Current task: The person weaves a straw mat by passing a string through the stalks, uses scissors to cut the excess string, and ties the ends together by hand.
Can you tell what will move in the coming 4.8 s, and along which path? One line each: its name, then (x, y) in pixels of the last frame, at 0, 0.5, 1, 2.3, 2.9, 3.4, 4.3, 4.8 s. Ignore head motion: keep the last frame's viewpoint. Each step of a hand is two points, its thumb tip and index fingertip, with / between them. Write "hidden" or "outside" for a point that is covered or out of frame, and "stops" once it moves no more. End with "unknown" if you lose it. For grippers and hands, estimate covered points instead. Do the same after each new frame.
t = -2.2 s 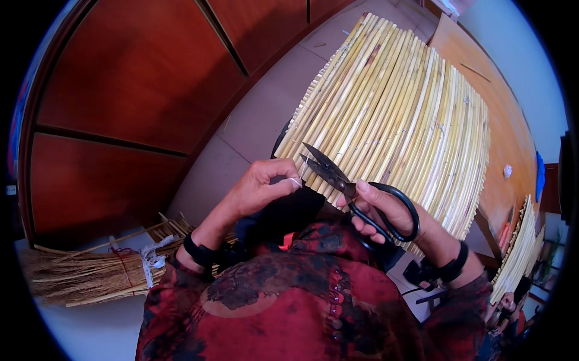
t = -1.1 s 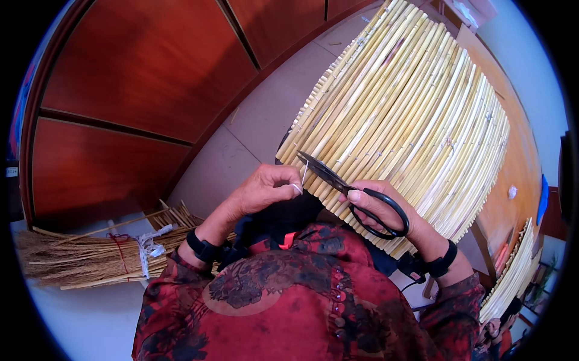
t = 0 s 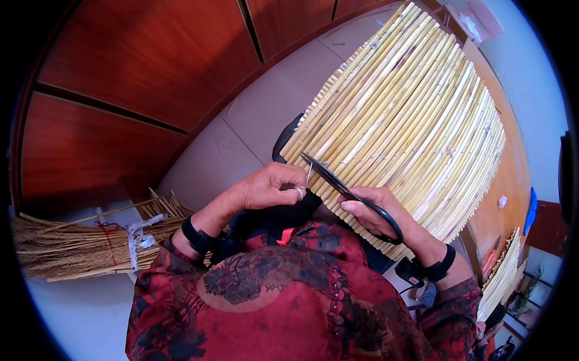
straw mat: (410, 125) (410, 125) (410, 125) (410, 125) (397, 137) (395, 139) (400, 126) (400, 126)
black scissors: (348, 194) (345, 193) (338, 187) (333, 191) (464, 181) (485, 202) (489, 208) (489, 208)
piece of white string: (306, 183) (304, 179) (296, 174) (292, 193) (256, 126) (256, 123) (378, 182) (372, 144)
left hand: (298, 196)/(293, 196) (300, 185)/(294, 188) (290, 184)/(285, 186) (287, 204)/(277, 200) (263, 119)/(258, 134) (251, 110)/(253, 126) (353, 118)/(391, 137) (339, 128)/(353, 113)
right hand: (344, 205)/(338, 203) (339, 206)/(337, 197) (352, 174)/(323, 197) (345, 189)/(320, 198) (455, 193)/(453, 180) (480, 208)/(488, 206) (378, 189)/(364, 162) (404, 188)/(396, 183)

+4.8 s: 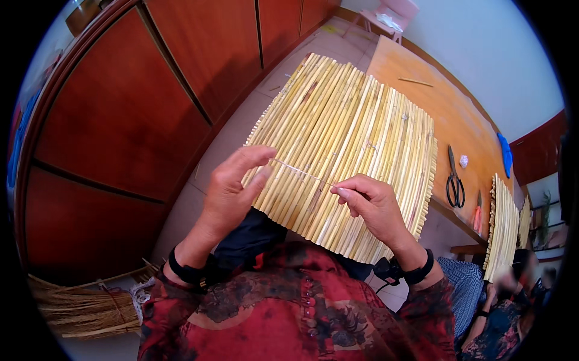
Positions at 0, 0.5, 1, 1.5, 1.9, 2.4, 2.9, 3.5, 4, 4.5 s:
piece of white string: (297, 170) (277, 156) (296, 171) (315, 187) (312, 178) (308, 168) (304, 175) (297, 182) (320, 176) (313, 176)
metal needle: (329, 184) (336, 174) (322, 176) (324, 183) hidden hidden hidden hidden (330, 170) hidden
left hand: (264, 167)/(272, 152) (195, 147)/(211, 137) (280, 173)/(287, 161) (307, 194)/(310, 197) (305, 180)/(310, 187) (295, 168)/(302, 167) (298, 172)/(304, 172) (288, 179)/(293, 180) (260, 169)/(270, 169) (297, 185)/(298, 189)
right hand: (341, 194)/(333, 193) (351, 181)/(350, 178) (338, 184)/(336, 180) (333, 181)/(331, 178) (321, 159)/(318, 158) (324, 153)/(320, 156) (319, 152)/(316, 155) (313, 160)/(310, 161) (339, 156)/(334, 157) (345, 150)/(340, 149)

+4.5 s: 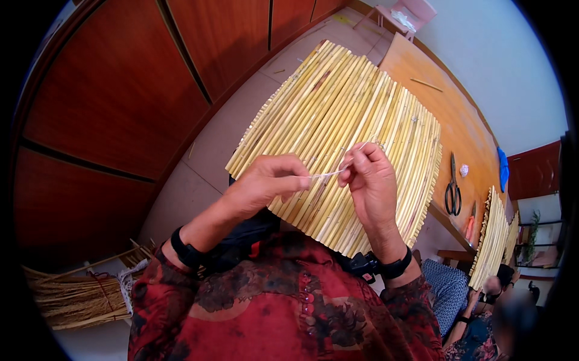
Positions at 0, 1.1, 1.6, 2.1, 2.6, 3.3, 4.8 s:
straw mat: (342, 138) (342, 138) (342, 138) (342, 138) (342, 138) (342, 138) (355, 146)
piece of white string: (324, 175) (308, 163) (317, 164) (315, 167) (309, 173) (278, 155) hidden
left hand: (307, 183)/(307, 187) (288, 166)/(289, 160) (310, 167)/(312, 163) (308, 168)/(312, 167) (296, 170)/(300, 168) (230, 140)/(241, 143) (192, 154)/(188, 144)
right hand: (360, 152)/(354, 151) (344, 148)/(340, 149) (339, 147)/(335, 148) (332, 148)/(326, 148) (329, 159)/(323, 158) (339, 154)/(332, 152) (436, 200)/(433, 198)

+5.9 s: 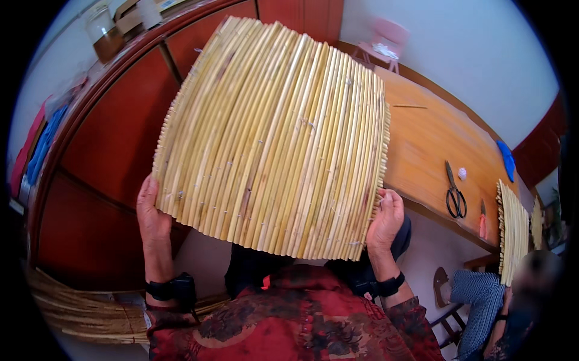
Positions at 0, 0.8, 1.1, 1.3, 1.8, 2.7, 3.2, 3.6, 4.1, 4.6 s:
straw mat: (276, 140) (258, 133) (298, 153) (292, 175) (296, 185) (301, 184) (359, 165) (350, 162) (352, 167) (353, 181)
metal needle: hidden hidden (327, 153) (334, 165) (350, 174) hidden hidden hidden hidden (392, 241)
left hand: (152, 180)/(159, 168) (214, 178)/(204, 162) (273, 206)/(265, 187) (302, 229)/(293, 201) (315, 260)/(321, 245) (300, 255)/(300, 260) (287, 207)/(299, 223) (270, 179)/(288, 181) (285, 180)/(289, 174) (269, 173)/(275, 168)
right hand: (389, 195)/(385, 193) (307, 157)/(301, 157) (324, 160)/(319, 159) (332, 170)/(328, 170) (348, 181)/(345, 182) (332, 180)/(334, 178) (434, 196)/(432, 197) (400, 228)/(397, 226) (391, 237)/(387, 236) (389, 248)/(385, 246)

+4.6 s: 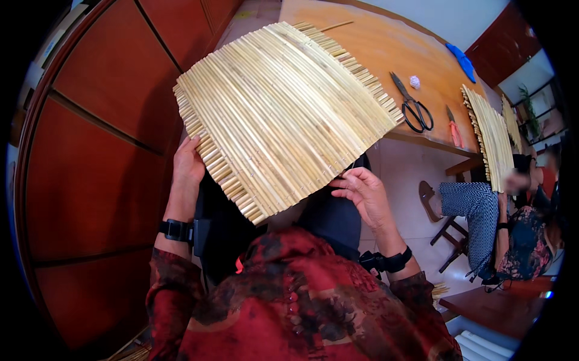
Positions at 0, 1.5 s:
left hand: (196, 137)/(201, 129) (224, 168)/(234, 165)
right hand: (349, 178)/(343, 176) (373, 142)/(368, 141)

